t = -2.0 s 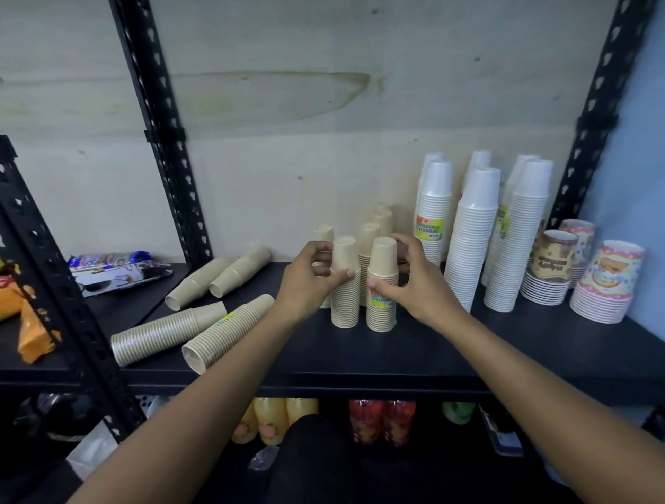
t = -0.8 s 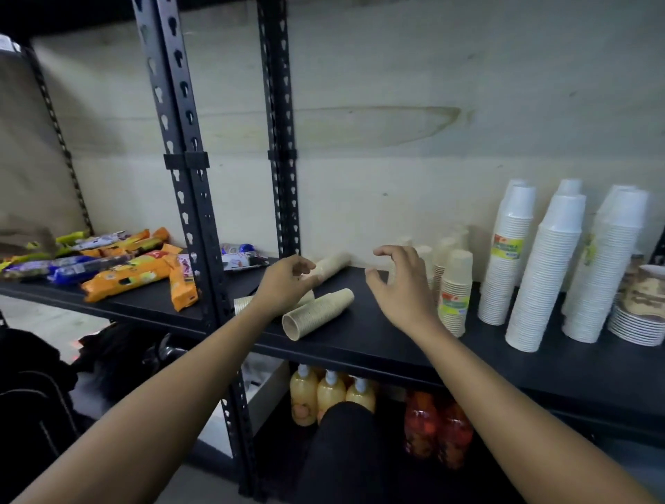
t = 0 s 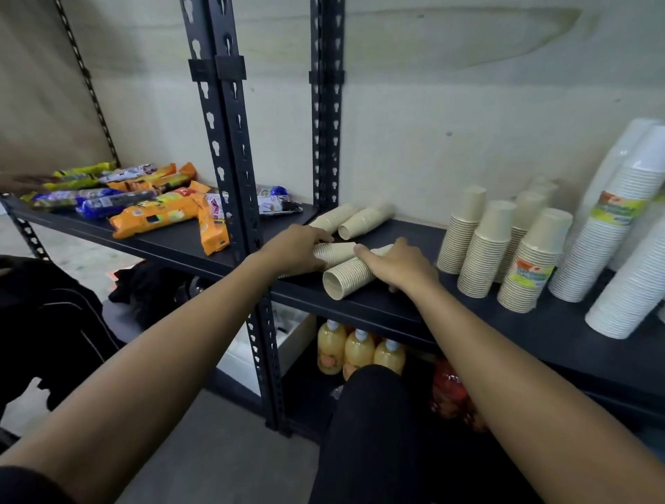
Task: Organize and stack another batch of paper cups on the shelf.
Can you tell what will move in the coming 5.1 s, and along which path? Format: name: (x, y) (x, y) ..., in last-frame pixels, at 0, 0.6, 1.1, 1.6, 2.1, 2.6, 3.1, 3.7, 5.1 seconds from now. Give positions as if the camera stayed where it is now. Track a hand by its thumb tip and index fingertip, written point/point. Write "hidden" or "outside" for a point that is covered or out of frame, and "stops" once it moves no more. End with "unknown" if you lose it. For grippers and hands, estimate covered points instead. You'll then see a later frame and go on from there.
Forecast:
beige paper cup stack: (320, 257) (358, 232) (437, 208) (457, 208) stops
beige paper cup stack: (359, 271) (415, 251) (540, 249) (524, 271) (517, 269) stops
beige paper cup stack: (331, 220) (331, 220) (331, 220) (331, 220) (331, 220) (331, 220) (331, 220) (333, 217) (380, 200)
beige paper cup stack: (366, 220) (366, 220) (366, 220) (366, 220) (366, 220) (366, 220) (366, 220) (358, 224) (408, 212)
left hand: (327, 263)/(332, 237) (369, 235)/(360, 204) (441, 210)/(427, 188) (451, 215)/(454, 196) (450, 217)/(447, 193) (380, 199)/(377, 186) (330, 220)/(321, 203) (333, 238)/(316, 215) (388, 196)/(373, 182)
right hand: (356, 244)/(395, 248) (406, 241)/(440, 185) (521, 255)/(573, 214) (511, 281)/(557, 246) (506, 291)/(549, 253) (492, 244)/(498, 237) (381, 214)/(384, 207) (376, 232)/(361, 205) (415, 216)/(428, 197)

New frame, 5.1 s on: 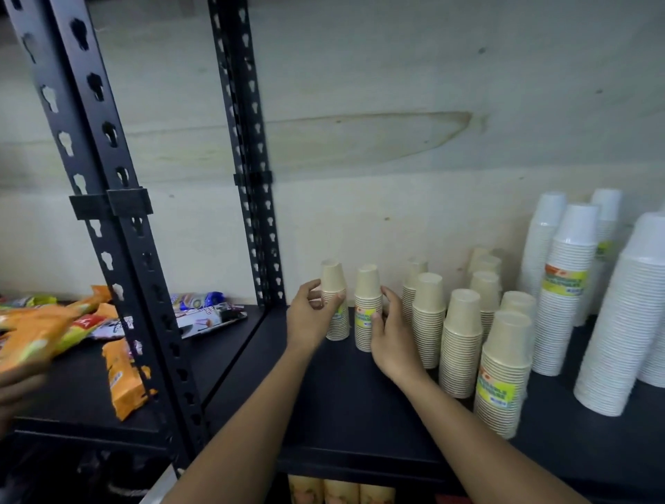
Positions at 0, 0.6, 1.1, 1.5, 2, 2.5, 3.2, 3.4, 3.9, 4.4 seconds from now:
beige paper cup stack: (460, 343) (460, 343) (460, 343) (460, 343) (460, 343) (460, 343) (460, 343) (460, 343) (463, 344) (400, 335)
beige paper cup stack: (504, 373) (504, 373) (504, 373) (504, 373) (504, 373) (504, 373) (504, 373) (504, 373) (504, 373) (474, 352)
beige paper cup stack: (335, 300) (340, 300) (350, 300) (351, 300) (350, 302) (369, 301) stops
beige paper cup stack: (367, 308) (375, 302) (374, 299) (376, 298) (375, 300) (394, 297) stops
left hand: (342, 293)/(322, 279) (345, 336)/(330, 305) (347, 331)/(339, 304) (351, 330)/(342, 310) (352, 327)/(343, 308) (351, 324)/(323, 298) (442, 369)/(427, 341) (463, 377)/(432, 340) (472, 383)/(452, 349) (415, 369)/(382, 337)
right hand: (376, 312)/(383, 288) (368, 330)/(390, 307) (374, 333)/(388, 313) (378, 336)/(389, 316) (376, 333)/(390, 317) (365, 327)/(392, 318) (466, 376)/(467, 375) (525, 395)/(553, 373) (486, 410)/(529, 381) (465, 391)/(492, 355)

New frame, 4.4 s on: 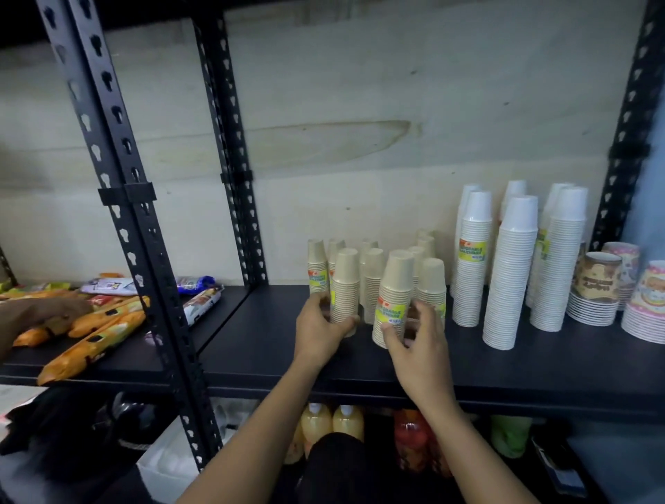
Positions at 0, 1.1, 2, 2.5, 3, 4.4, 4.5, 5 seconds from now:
beige paper cup stack: (345, 292) (309, 282) (311, 282) (315, 280) (316, 281) (318, 268) stops
beige paper cup stack: (393, 299) (334, 282) (339, 280) (338, 281) (338, 281) (341, 271) stops
left hand: (357, 318)/(334, 296) (324, 308)/(303, 287) (315, 312)/(307, 291) (320, 310)/(313, 286) (321, 310)/(313, 286) (396, 311)/(369, 286) (397, 308)/(371, 288) (395, 303)/(370, 289)
right hand: (385, 326)/(407, 301) (330, 304)/(347, 287) (335, 307)/(349, 297) (335, 305)/(347, 298) (333, 307)/(347, 299) (430, 327)/(452, 299) (425, 325)/(444, 297) (424, 323)/(442, 299)

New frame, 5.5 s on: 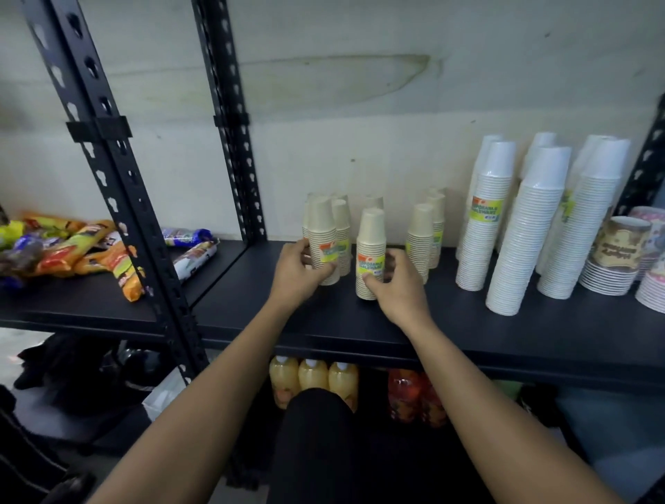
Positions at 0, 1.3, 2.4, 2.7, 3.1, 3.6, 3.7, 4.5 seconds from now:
beige paper cup stack: (370, 254) (331, 248) (333, 234) stops
beige paper cup stack: (323, 241) (305, 248) (307, 233) stops
beige paper cup stack: (419, 243) (419, 243) (419, 243) (419, 243) (419, 243) (422, 247) (425, 248) (354, 264)
beige paper cup stack: (373, 208) (373, 208) (373, 208) (373, 208) (373, 208) (383, 227) (384, 227) (295, 263)
left hand: (333, 264)/(322, 248) (309, 271)/(300, 245) (330, 282)/(317, 265) (384, 277)/(366, 251) (393, 252)/(362, 234) (383, 247)/(368, 234) (386, 249)/(370, 236) (306, 287)/(289, 261)
right hand: (364, 275)/(383, 253) (331, 267)/(347, 248) (374, 269)/(389, 254) (408, 271)/(428, 253) (411, 268)/(427, 246) (415, 264)/(433, 244) (418, 266)/(436, 247) (346, 288)/(365, 260)

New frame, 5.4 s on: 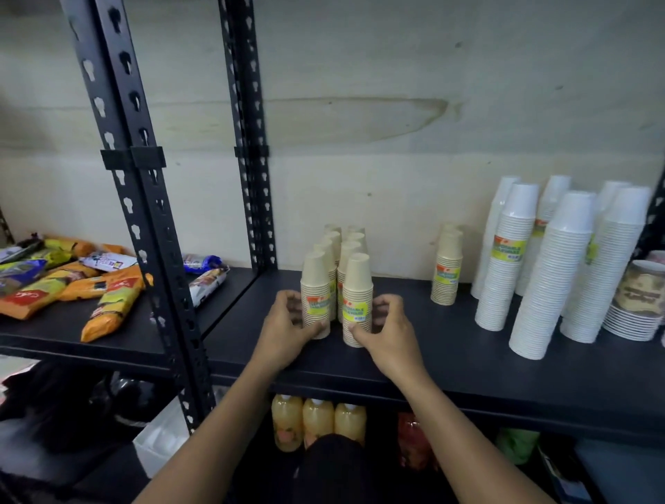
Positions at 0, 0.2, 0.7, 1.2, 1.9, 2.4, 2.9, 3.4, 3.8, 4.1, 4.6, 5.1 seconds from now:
beige paper cup stack: (357, 300) (352, 298) (346, 296) (347, 296) (353, 287) stops
beige paper cup stack: (447, 268) (447, 268) (447, 268) (447, 268) (447, 268) (447, 268) (447, 268) (447, 273) (443, 280) (451, 286) (457, 298) (376, 310)
beige paper cup stack: (449, 231) (449, 231) (449, 231) (449, 231) (449, 231) (449, 231) (449, 231) (451, 241) (443, 247) (424, 250) (416, 288) (340, 315)
left hand: (326, 326)/(304, 302) (321, 325)/(306, 298) (322, 324)/(310, 295) (318, 325)/(310, 295) (326, 314)/(285, 267) (382, 244)/(364, 211) (431, 239)/(427, 235) (444, 255)/(448, 245) (437, 255)/(439, 250) (436, 252)/(424, 236) (420, 298)/(405, 272) (338, 327)/(326, 301)
right hand: (349, 326)/(373, 304) (349, 324)/(366, 303) (343, 323)/(359, 300) (346, 324)/(360, 300) (353, 318)/(377, 289) (438, 274)/(455, 249) (429, 284)/(476, 265) (439, 284)/(465, 265) (440, 299)/(460, 273) (445, 305)/(468, 279) (454, 325)/(474, 297) (375, 338)/(394, 305)

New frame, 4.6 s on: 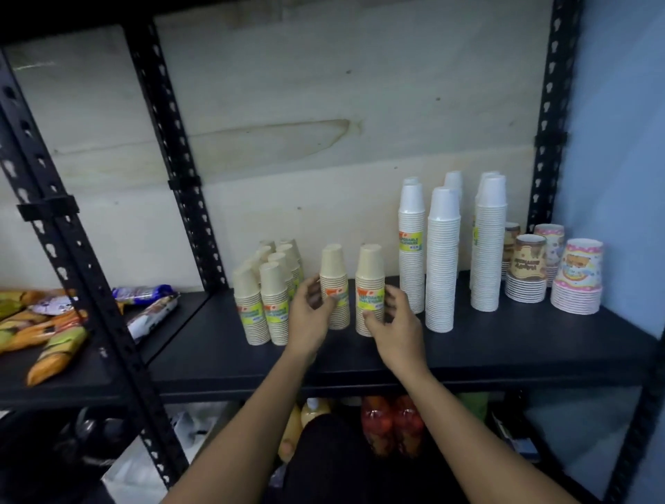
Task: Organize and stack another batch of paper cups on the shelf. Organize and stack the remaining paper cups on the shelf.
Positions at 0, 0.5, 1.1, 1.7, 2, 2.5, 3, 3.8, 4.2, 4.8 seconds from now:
beige paper cup stack: (370, 290) (298, 312) (269, 318) stops
beige paper cup stack: (334, 287) (263, 320) (239, 321) stops
tall white cup stack: (412, 247) (412, 247) (412, 247) (412, 247) (412, 247) (412, 247) (412, 247) (412, 247) (409, 247) (358, 250)
tall white cup stack: (442, 260) (442, 260) (442, 260) (442, 260) (442, 260) (442, 260) (442, 260) (442, 260) (441, 257) (412, 251)
left hand: (336, 294)/(323, 274) (263, 331)/(251, 310) (235, 331)/(228, 309) (244, 342)/(232, 311) (243, 340)/(231, 309) (246, 341)/(219, 311) (247, 301)/(213, 273) (410, 278)/(392, 255) (416, 288)/(400, 263) (365, 290)/(349, 266)
right hand: (365, 314)/(381, 287) (295, 335)/(310, 304) (265, 342)/(282, 310) (265, 343)/(284, 314) (263, 344)/(282, 315) (266, 339)/(290, 312) (316, 308)/(332, 287) (445, 293)/(465, 265) (443, 312)/(440, 281) (401, 301)/(414, 277)

